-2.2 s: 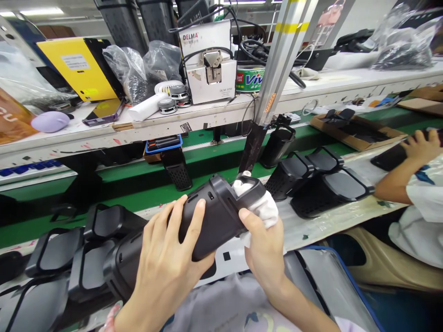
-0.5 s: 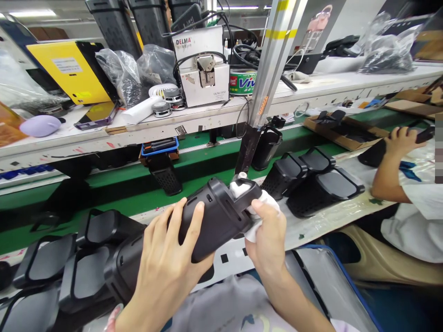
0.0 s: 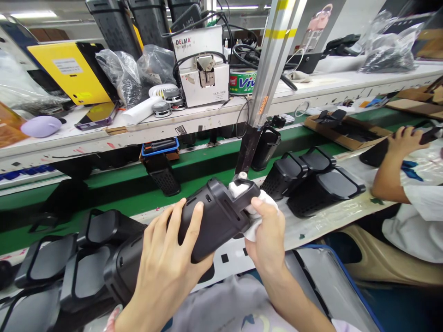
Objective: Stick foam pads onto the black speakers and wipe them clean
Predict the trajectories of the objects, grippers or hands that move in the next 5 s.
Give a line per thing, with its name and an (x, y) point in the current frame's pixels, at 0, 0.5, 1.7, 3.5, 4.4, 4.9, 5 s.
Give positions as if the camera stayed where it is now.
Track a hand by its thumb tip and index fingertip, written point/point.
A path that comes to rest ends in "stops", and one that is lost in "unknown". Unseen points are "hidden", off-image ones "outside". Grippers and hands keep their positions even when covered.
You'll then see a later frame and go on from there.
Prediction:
black speaker with handle: (187, 237) (187, 237) (190, 241) (195, 245) (194, 242) (193, 245) (191, 240)
white wiping cloth: (259, 206) (258, 204) (244, 213) (263, 183) (215, 218) (235, 224) (239, 216)
clear plastic bottle: (240, 178) (240, 178) (240, 178) (228, 178) (228, 186) stops
left hand: (201, 235)/(200, 206) (203, 234)/(200, 204) (201, 244)/(197, 215) (203, 254)/(200, 225) (205, 254)/(199, 225) (204, 250)/(199, 220) (203, 243)/(198, 215)
right hand: (249, 197)/(245, 195) (236, 202)/(236, 191) (256, 190)/(244, 194) (265, 172)/(260, 176) (219, 238)/(209, 221) (240, 210)/(233, 217) (236, 209)/(231, 208)

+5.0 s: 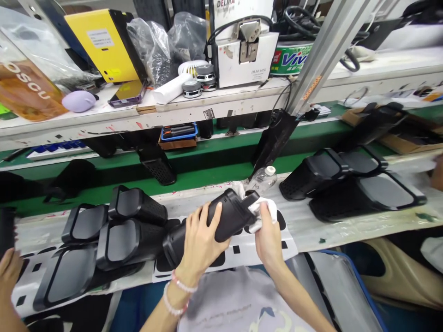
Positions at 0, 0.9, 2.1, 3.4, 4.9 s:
white wiping cloth: (263, 211) (292, 207) (289, 206) stops
right hand: (262, 203)/(253, 202) (263, 204)/(266, 189) (260, 202)/(264, 190) (258, 206)/(260, 192) (281, 198)/(277, 193)

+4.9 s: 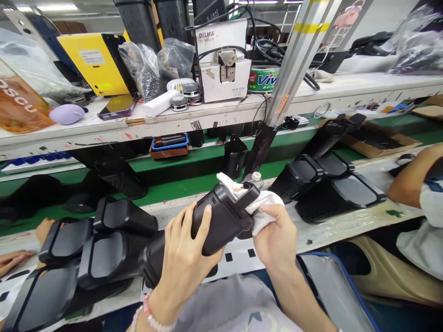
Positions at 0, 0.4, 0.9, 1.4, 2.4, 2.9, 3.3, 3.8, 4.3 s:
black speaker with handle: (201, 231) (214, 215) (198, 202) (202, 214) (227, 225) (216, 224) (209, 223) (202, 222) (194, 223)
white wiping cloth: (263, 206) (260, 188) (262, 221) (273, 196) (261, 181) (223, 187) (220, 197) (218, 207) (204, 213)
left hand: (213, 235)/(209, 207) (218, 237)/(193, 198) (198, 222)/(164, 192) (202, 224)/(194, 204) (222, 241)/(205, 200) unknown
right hand: (259, 200)/(256, 195) (247, 186)/(240, 189) (263, 195)/(261, 207) (275, 169)/(266, 188) (263, 162)/(257, 179) (215, 216)/(203, 200) unknown

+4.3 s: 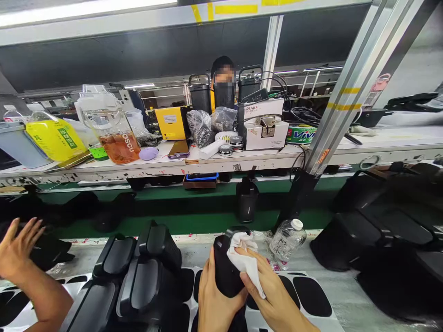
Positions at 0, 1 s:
white wiping cloth: (245, 258) (265, 253)
right hand: (241, 276)/(232, 250) (261, 262)/(257, 267)

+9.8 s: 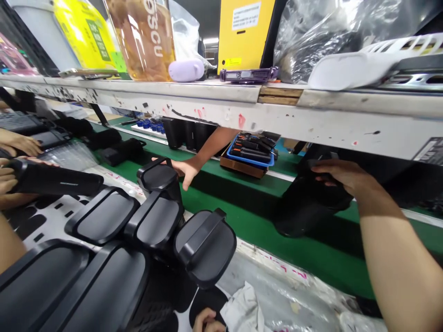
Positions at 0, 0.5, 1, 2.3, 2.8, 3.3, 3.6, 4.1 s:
white wiping cloth: (244, 312) (244, 312) (240, 319) (245, 329) stops
black speaker with handle: (308, 201) (307, 200) (307, 200) (307, 200) (327, 218) (373, 261) outside hidden
right hand: (311, 167)/(311, 164) (315, 197)/(313, 192) (253, 328)/(239, 308) (315, 253)/(302, 240) unknown

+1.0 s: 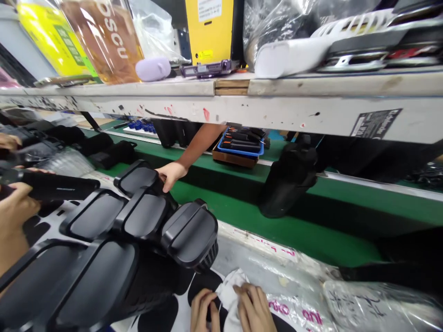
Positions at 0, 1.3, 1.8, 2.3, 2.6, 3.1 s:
white wiping cloth: (233, 295) (238, 303) stops
black speaker with handle: (286, 183) (286, 183) (295, 196) (316, 226) (346, 270) hidden
left hand: (211, 300)/(216, 293) (213, 298)/(218, 280) (214, 299)/(218, 281) (215, 300)/(220, 280) (215, 298)/(219, 280) (210, 321)/(215, 296)
right hand: (245, 302)/(233, 286) (295, 230)/(285, 220) unknown

